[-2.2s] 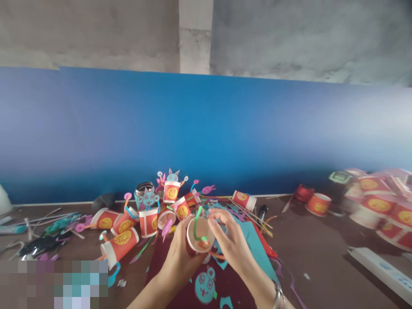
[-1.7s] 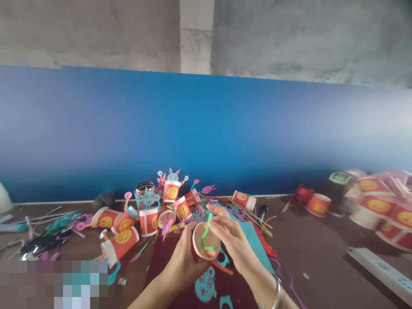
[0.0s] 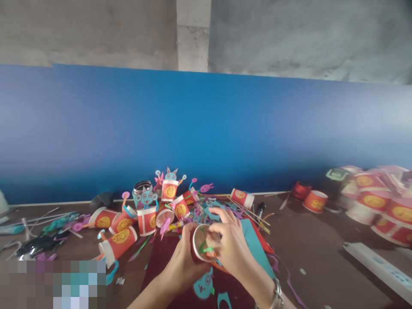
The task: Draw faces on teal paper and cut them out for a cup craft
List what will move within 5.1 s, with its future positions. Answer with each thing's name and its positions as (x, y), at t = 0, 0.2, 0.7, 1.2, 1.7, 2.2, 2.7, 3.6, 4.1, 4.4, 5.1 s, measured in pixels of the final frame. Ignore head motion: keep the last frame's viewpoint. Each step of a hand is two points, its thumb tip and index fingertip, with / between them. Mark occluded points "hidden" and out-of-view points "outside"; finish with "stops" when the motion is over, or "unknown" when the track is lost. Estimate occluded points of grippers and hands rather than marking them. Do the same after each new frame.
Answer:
red paper cup with green and orange straws: (202, 244) (202, 243) (203, 245) (202, 245) (201, 245) (199, 244) (201, 240) (197, 237) (202, 234) (201, 240) (202, 244)
left hand: (208, 259)/(202, 230) (208, 259)/(202, 230) (210, 259)/(203, 230) (210, 258)/(203, 230) (210, 257)/(203, 230) (208, 257)/(199, 228) (202, 253)/(200, 222) (194, 241)/(197, 226) (190, 229)/(195, 221) (190, 229)/(192, 228) (190, 228)/(196, 220)
right hand: (211, 235)/(208, 241) (211, 235)/(208, 242) (206, 235)/(207, 242) (207, 234)/(206, 241) (207, 232)/(205, 243) (204, 232)/(199, 238) (210, 215)/(207, 222) (217, 209)/(213, 207) (212, 220)/(210, 219) (199, 260)/(205, 207) (205, 252)/(202, 214)

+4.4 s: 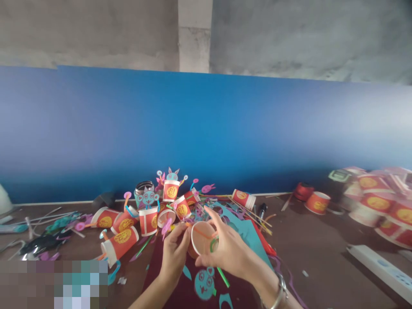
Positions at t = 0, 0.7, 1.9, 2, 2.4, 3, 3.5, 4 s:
red paper cup with green and orange straws: (203, 240) (203, 245) (202, 247) (199, 246) (189, 238) (196, 244) (201, 250) (206, 242)
left hand: (191, 229)/(194, 229) (191, 229)/(197, 220) (205, 249)/(193, 211) (201, 239)/(189, 210) (185, 225)/(177, 211) (201, 238)/(195, 216) (192, 231)/(196, 218) (193, 217)/(197, 211)
right hand: (201, 260)/(206, 207) (207, 253)/(204, 215) (205, 225)/(200, 225) (211, 217)/(204, 214) (207, 229)/(204, 227) (204, 225)/(203, 237) (203, 222)/(197, 227) (213, 219)/(204, 218)

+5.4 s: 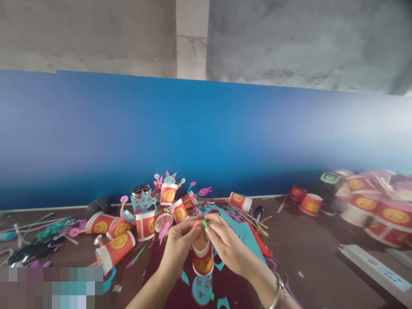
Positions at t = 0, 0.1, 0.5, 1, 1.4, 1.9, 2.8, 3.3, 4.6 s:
red paper cup with green and orange straws: (203, 255) (202, 256) (201, 256) (205, 238) (201, 237) (200, 251) (177, 247) (183, 247) (187, 258)
teal paper bear face: (202, 290) (202, 290) (202, 290) (202, 290) (202, 290) (202, 290) (202, 290) (203, 290) (200, 262)
left hand: (202, 225)/(204, 221) (202, 226)/(205, 223) (202, 225)/(204, 225) (203, 231)/(190, 203) (201, 230)/(192, 205) (206, 263)/(205, 238) (184, 255)/(180, 240) (173, 248)/(156, 231) (185, 239)/(189, 240)
right hand: (207, 227)/(203, 237) (206, 229)/(204, 241) (208, 225)/(215, 241) (215, 216)/(210, 218) (198, 241)/(198, 222) (209, 230)/(208, 224) (214, 281)/(201, 277) (212, 279)/(201, 274) (211, 261)/(191, 235)

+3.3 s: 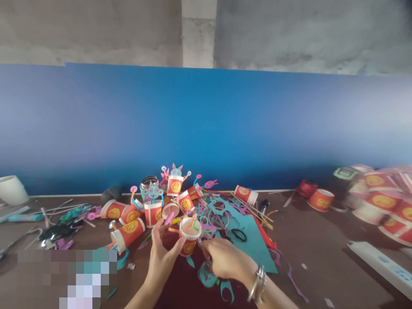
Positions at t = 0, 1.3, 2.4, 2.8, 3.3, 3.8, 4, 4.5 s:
red paper cup with green and orange straws: (189, 235) (192, 244) (188, 236) stops
teal paper bear face: (207, 274) (205, 249) (203, 248) (208, 217) (204, 224) (202, 214) (206, 212) (200, 218)
left hand: (180, 236)/(164, 220) (191, 228)/(194, 229) (179, 214)/(184, 211) (170, 237)/(177, 229) (174, 239)/(184, 235) (173, 233)/(180, 219) (185, 227)/(185, 215) (188, 225)/(188, 229)
right hand: (216, 264)/(205, 259) (215, 249)/(196, 224) (211, 247)/(196, 232) (214, 221)/(205, 223) (192, 241)/(194, 228) (196, 234)/(195, 217) (210, 219)/(200, 217) (190, 244)/(190, 220)

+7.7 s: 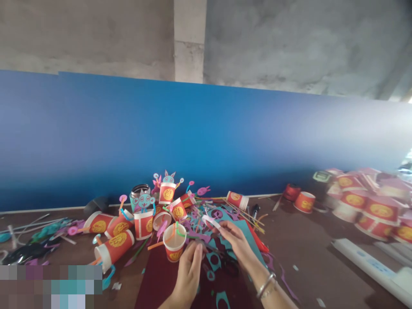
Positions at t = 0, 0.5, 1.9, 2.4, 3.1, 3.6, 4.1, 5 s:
red paper cup with green and orange straws: (174, 242) (174, 242) (174, 242) (174, 242) (174, 242) (174, 242) (174, 246) (186, 264)
teal paper bear face: (195, 255) (190, 256) (193, 253) (193, 254) (191, 253) (158, 230) (163, 234) (170, 226)
thin white tape roll: (211, 223) (208, 237) (206, 241) (207, 241) (214, 238) (205, 221) (223, 233) (223, 233)
left hand: (201, 246)/(207, 254) (199, 248)/(199, 250) (203, 247)/(202, 250) (203, 248)/(203, 252) (201, 247)/(200, 251) (170, 225)/(167, 213) (176, 228)/(178, 224) (188, 228)/(185, 235)
right hand: (219, 227)/(216, 230) (213, 250)/(217, 249) (212, 244)/(211, 257) (209, 245)/(219, 261) (209, 239)/(206, 239) (196, 218)/(196, 223) (182, 226)/(179, 228) (187, 231)/(188, 223)

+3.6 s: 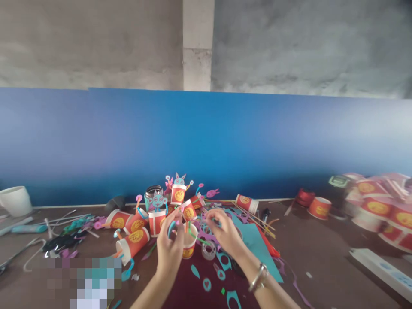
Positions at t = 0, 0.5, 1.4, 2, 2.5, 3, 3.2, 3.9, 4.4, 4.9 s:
red paper cup with green and orange straws: (189, 240) (187, 243) (200, 261) (199, 254) (197, 247) (201, 251) (200, 249) (200, 252) (203, 253) (203, 263)
teal paper bear face: (172, 228) (176, 232) (183, 225) (186, 222) (186, 223) (188, 223) (189, 225) (190, 227) (189, 223) hidden
thin white tape roll: (216, 221) (233, 234) stops
left hand: (183, 224)/(180, 213) (187, 227)/(189, 224) (200, 228)/(197, 234) (202, 224)/(197, 228) (199, 223)/(198, 224) (199, 225)/(200, 223) (197, 223)/(200, 222) (198, 224)/(200, 223) (199, 226)/(198, 219) (201, 238)/(203, 218)
right hand: (207, 219)/(206, 223) (194, 226)/(191, 228) (199, 231)/(200, 224) (201, 225)/(201, 222) (201, 220)/(202, 222) (202, 220)/(203, 224) (202, 221)/(200, 225) (204, 223)/(201, 229) (221, 212)/(221, 221) (199, 225)/(193, 228)

